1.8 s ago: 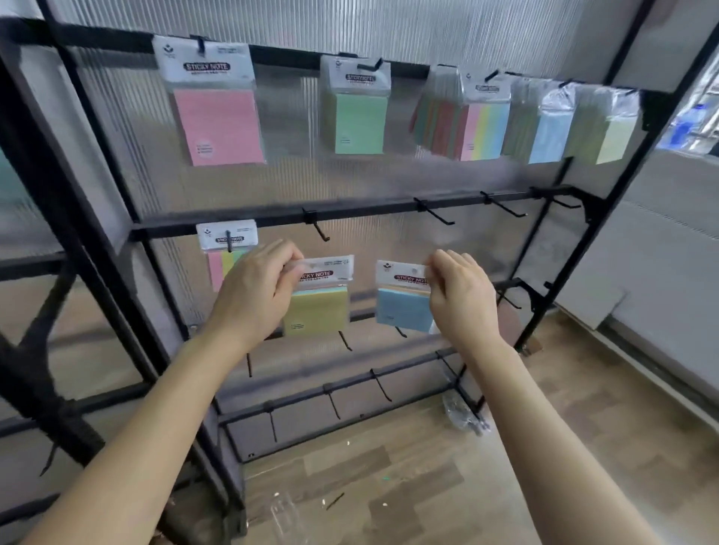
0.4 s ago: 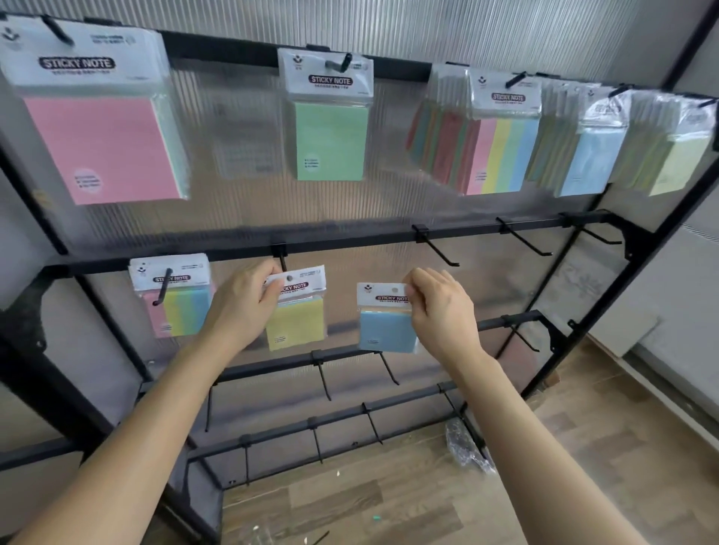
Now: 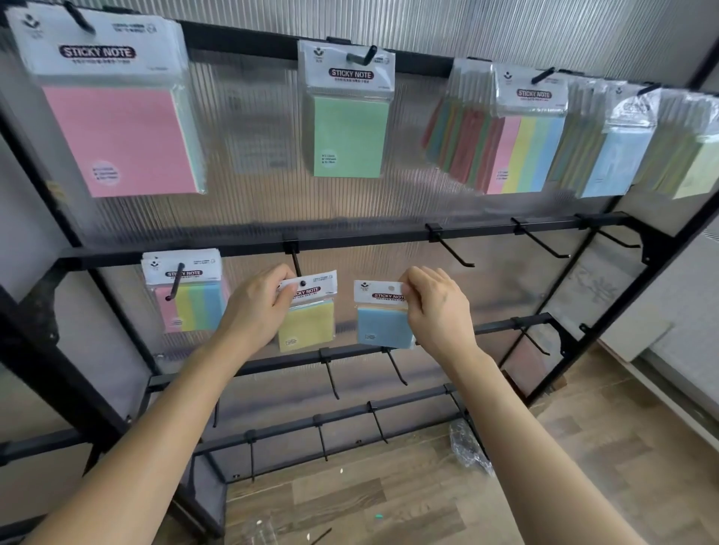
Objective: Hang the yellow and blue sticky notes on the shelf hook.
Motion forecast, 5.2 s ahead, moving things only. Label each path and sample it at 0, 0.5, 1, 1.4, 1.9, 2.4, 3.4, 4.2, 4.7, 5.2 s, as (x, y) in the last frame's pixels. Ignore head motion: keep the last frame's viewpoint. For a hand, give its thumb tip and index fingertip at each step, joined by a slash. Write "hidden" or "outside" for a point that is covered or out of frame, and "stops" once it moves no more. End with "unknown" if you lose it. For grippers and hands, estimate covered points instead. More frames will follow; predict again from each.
yellow sticky note pack: (307, 312) (296, 281) (303, 274) stops
blue sticky note pack: (383, 315) (381, 314) (394, 317) (417, 319) (443, 301) (424, 292) (412, 257) stops
left hand: (295, 278)/(292, 289) (285, 256)/(280, 263) (276, 255)/(269, 232) (327, 270)/(315, 236) (409, 284)/(390, 253) (416, 288)/(388, 263) (396, 284)/(374, 256) (393, 347)/(378, 313) (318, 453)/(292, 413) outside
right hand: (407, 284)/(404, 295) (403, 282)/(403, 292) (418, 284)/(416, 296) (461, 287)/(456, 297) (498, 266)/(504, 278) (478, 256)/(482, 267) (447, 228)/(456, 236) (469, 324)/(464, 286) (390, 412)/(371, 367) outside

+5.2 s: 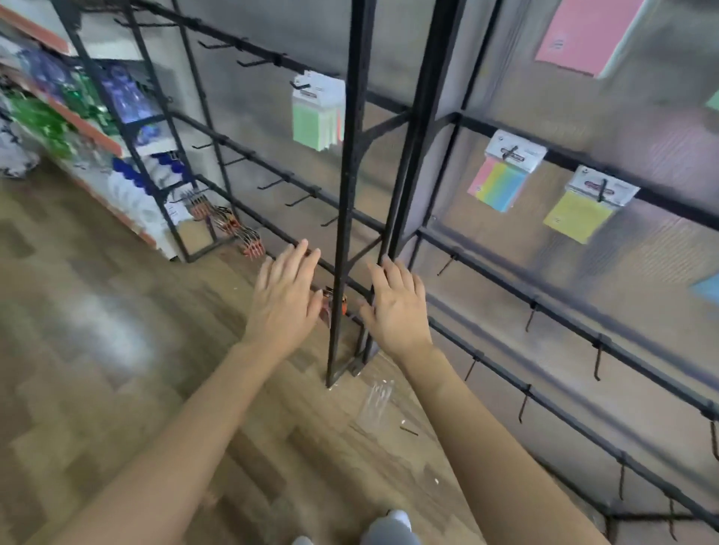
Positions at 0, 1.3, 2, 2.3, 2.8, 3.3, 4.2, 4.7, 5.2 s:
yellow sticky note pack: hidden outside outside outside outside outside outside outside (167, 50)
blue sticky note pack: hidden outside outside outside outside outside outside outside (186, 82)
left hand: (318, 287)/(314, 246) (180, 101)/(177, 77) outside outside outside outside outside outside (153, 4)/(153, 8)
right hand: (361, 300)/(368, 259) (211, 113)/(217, 85) outside outside outside outside outside outside (183, 44)/(189, 50)

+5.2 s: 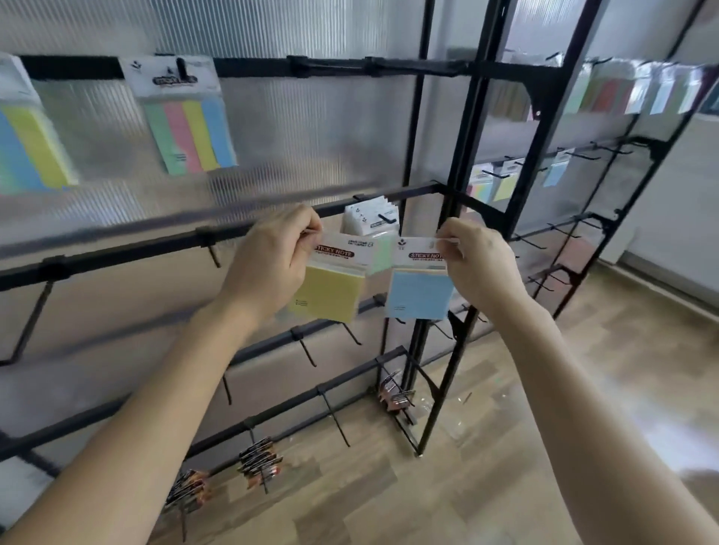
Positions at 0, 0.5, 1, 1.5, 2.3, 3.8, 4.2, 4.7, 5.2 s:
yellow sticky note pack: (333, 279) (509, 281) (562, 257) (564, 211) (543, 188) (526, 184) (526, 191) (507, 182) (513, 178)
blue sticky note pack: (421, 280) (572, 282) (617, 261) (607, 215) (584, 182) (588, 178) (588, 178) (592, 178) (604, 185)
left hand: (317, 234)/(315, 240) (512, 248)/(507, 255) (564, 229)/(565, 234) (564, 192)/(565, 195) (543, 171)/(544, 173) (530, 167)/(526, 169) (526, 167)/(522, 169) (505, 166)/(499, 163) (534, 202)/(522, 184)
right hand: (449, 236)/(441, 239) (592, 251)/(583, 251) (630, 238)/(627, 240) (620, 201)/(615, 204) (584, 175)/(582, 177) (576, 171)/(575, 175) (575, 173)/(574, 177) (579, 174)/(577, 178) (592, 182)/(590, 185)

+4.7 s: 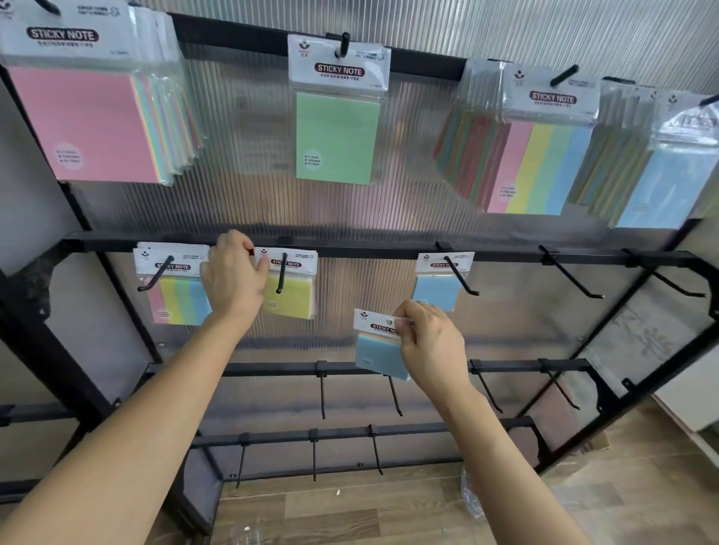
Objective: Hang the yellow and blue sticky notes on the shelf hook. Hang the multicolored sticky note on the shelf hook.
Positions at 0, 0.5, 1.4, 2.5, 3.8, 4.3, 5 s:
blue sticky note pack: (381, 345) (380, 380) (484, 355) (465, 281) (436, 313) hidden hidden
left hand: (261, 254)/(247, 247) (282, 346)/(270, 301) (371, 345)/(360, 304) (376, 311)/(359, 279) (122, 522)/(104, 471) outside outside
right hand: (404, 317)/(400, 323) (413, 347)/(408, 353) (499, 326)/(492, 331) (459, 254)/(467, 262) (212, 482)/(210, 407) outside outside

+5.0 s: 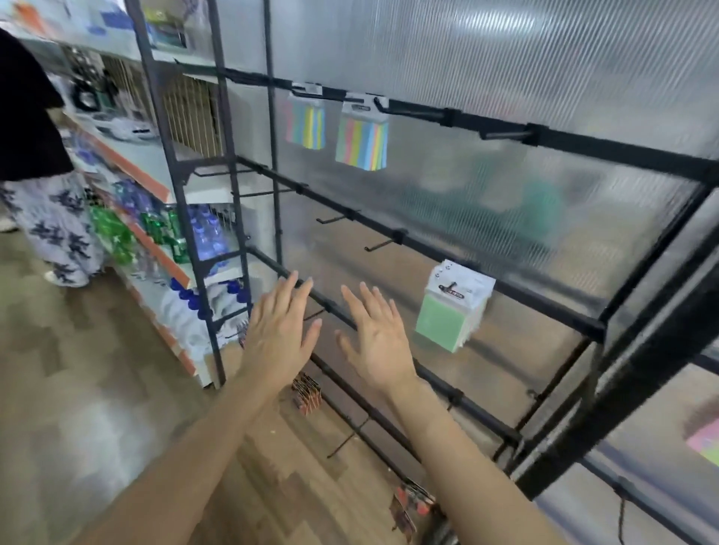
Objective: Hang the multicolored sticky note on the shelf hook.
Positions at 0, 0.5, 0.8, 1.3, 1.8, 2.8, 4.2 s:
multicolored sticky note pack (pink, green, blue, yellow): (304, 117) (304, 117) (304, 117) (304, 117) (304, 117) (310, 120) (238, 109)
multicolored sticky note pack (green, pink, yellow, blue): (362, 134) (362, 134) (362, 134) (362, 134) (362, 134) (361, 134) (294, 122)
left hand: (317, 319)/(306, 283) (285, 231)/(281, 200) (269, 187)/(270, 159) (276, 126)/(277, 100) (291, 98)/(299, 83) (306, 88)/(300, 82) (225, 64)/(230, 70)
right hand: (337, 325)/(344, 278) (302, 239)/(311, 201) (296, 200)/(309, 162) (337, 146)/(353, 111) (368, 116)/(376, 93) (365, 102)/(376, 95) (301, 70)/(305, 76)

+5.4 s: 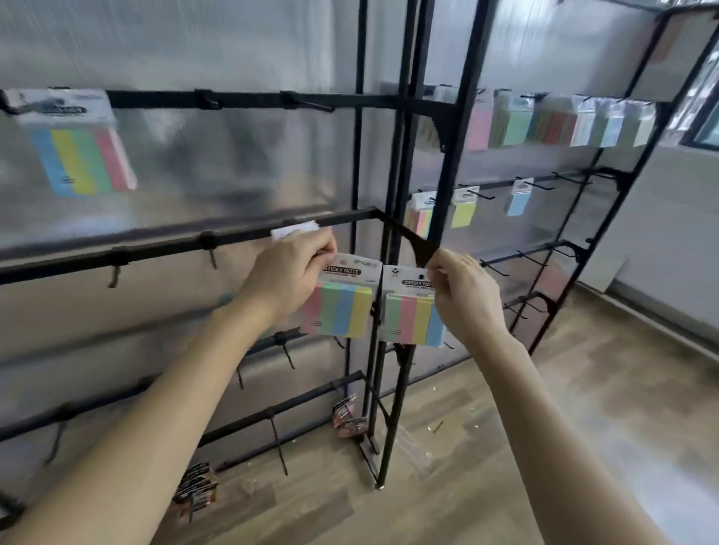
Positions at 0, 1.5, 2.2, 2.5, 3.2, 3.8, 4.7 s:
multicolored sticky note pack (pink, green, blue, yellow): (340, 298) (486, 210) (478, 204) (464, 198) (467, 186) (467, 186) hidden
multicolored sticky note pack (green, pink, yellow, blue): (412, 308) (500, 226) (477, 219) (477, 219) (463, 224) (445, 224) (437, 212)
left hand: (328, 251)/(326, 259) (457, 202)/(457, 208) (440, 203)/(442, 206) (428, 197)/(426, 201) (429, 216)/(420, 199) (433, 217)/(417, 208) (441, 231)/(425, 223)
right hand: (443, 272)/(434, 276) (515, 209)/(512, 209) (484, 201)/(486, 204) (484, 201)/(484, 204) (466, 206)/(469, 209) (446, 200)/(446, 205) (454, 226)/(450, 210)

